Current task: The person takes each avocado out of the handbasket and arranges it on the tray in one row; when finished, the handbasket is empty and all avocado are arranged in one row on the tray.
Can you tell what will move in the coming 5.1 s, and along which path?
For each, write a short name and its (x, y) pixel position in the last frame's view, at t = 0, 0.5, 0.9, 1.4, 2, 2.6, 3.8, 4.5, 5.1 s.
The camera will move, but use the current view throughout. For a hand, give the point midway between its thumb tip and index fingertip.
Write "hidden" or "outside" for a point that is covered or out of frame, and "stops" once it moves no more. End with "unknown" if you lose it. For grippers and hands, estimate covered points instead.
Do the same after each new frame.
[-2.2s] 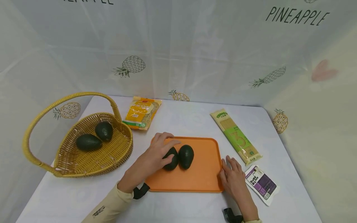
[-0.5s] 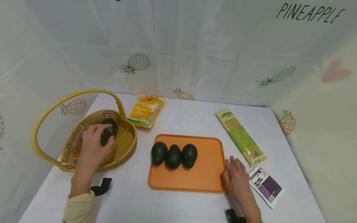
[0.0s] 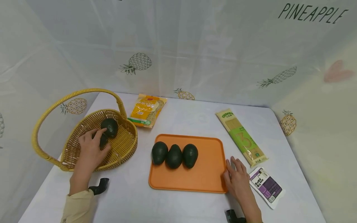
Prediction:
dark green avocado: (96, 139) (95, 140) (100, 141) (102, 143) (104, 140) (106, 133) (122, 131) (129, 131) (135, 132)
left hand: (104, 138) (100, 138) (104, 141) (106, 146) (106, 141) (110, 135) (125, 135) (131, 136) (136, 138)

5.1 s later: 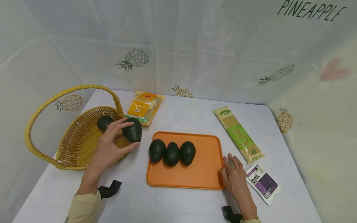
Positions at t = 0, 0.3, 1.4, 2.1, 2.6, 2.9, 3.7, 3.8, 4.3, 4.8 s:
dark green avocado: (132, 130) (133, 130) (145, 133) (154, 137) (160, 140) (164, 142) (175, 146) (175, 146) (184, 147) (193, 151)
left hand: (133, 136) (135, 136) (148, 140) (157, 145) (164, 148) (168, 150) (180, 153) (181, 153) (190, 154) (198, 158)

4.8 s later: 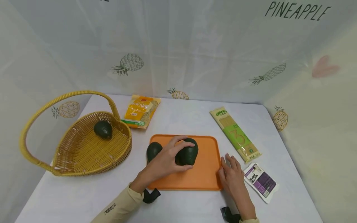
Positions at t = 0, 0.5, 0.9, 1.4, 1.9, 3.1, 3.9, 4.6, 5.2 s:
dark green avocado: (189, 152) (192, 152) (197, 153) (202, 154) stops
left hand: (194, 159) (199, 159) (204, 160) (208, 162) (208, 162) (208, 160) (200, 153) (145, 129) (120, 124)

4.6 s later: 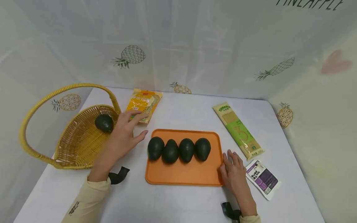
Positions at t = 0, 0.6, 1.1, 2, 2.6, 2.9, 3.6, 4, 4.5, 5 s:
dark green avocado: (104, 123) (104, 123) (104, 123) (107, 121) (107, 121) (105, 119) (102, 119) (106, 120) (114, 122) (119, 123)
left hand: (146, 125) (121, 119) (106, 112) (107, 123) (108, 122) (106, 120) (105, 119) (109, 121) (117, 123) (121, 125)

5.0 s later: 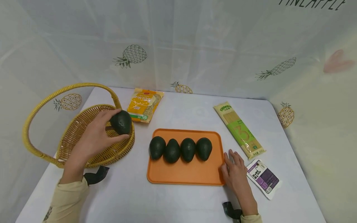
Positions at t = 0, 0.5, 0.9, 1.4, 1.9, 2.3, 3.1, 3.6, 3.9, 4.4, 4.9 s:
dark green avocado: (121, 123) (125, 123) (129, 125) (135, 127) (141, 129) (148, 132) (168, 135) (181, 139) (191, 141) (204, 147) (213, 149)
left hand: (123, 124) (127, 125) (131, 128) (136, 130) (142, 132) (149, 135) (172, 138) (186, 142) (197, 144) (211, 149) (219, 152)

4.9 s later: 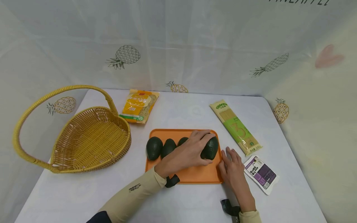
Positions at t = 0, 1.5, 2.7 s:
dark green avocado: (209, 147) (219, 148) (218, 147)
left hand: (215, 150) (225, 154) (223, 152)

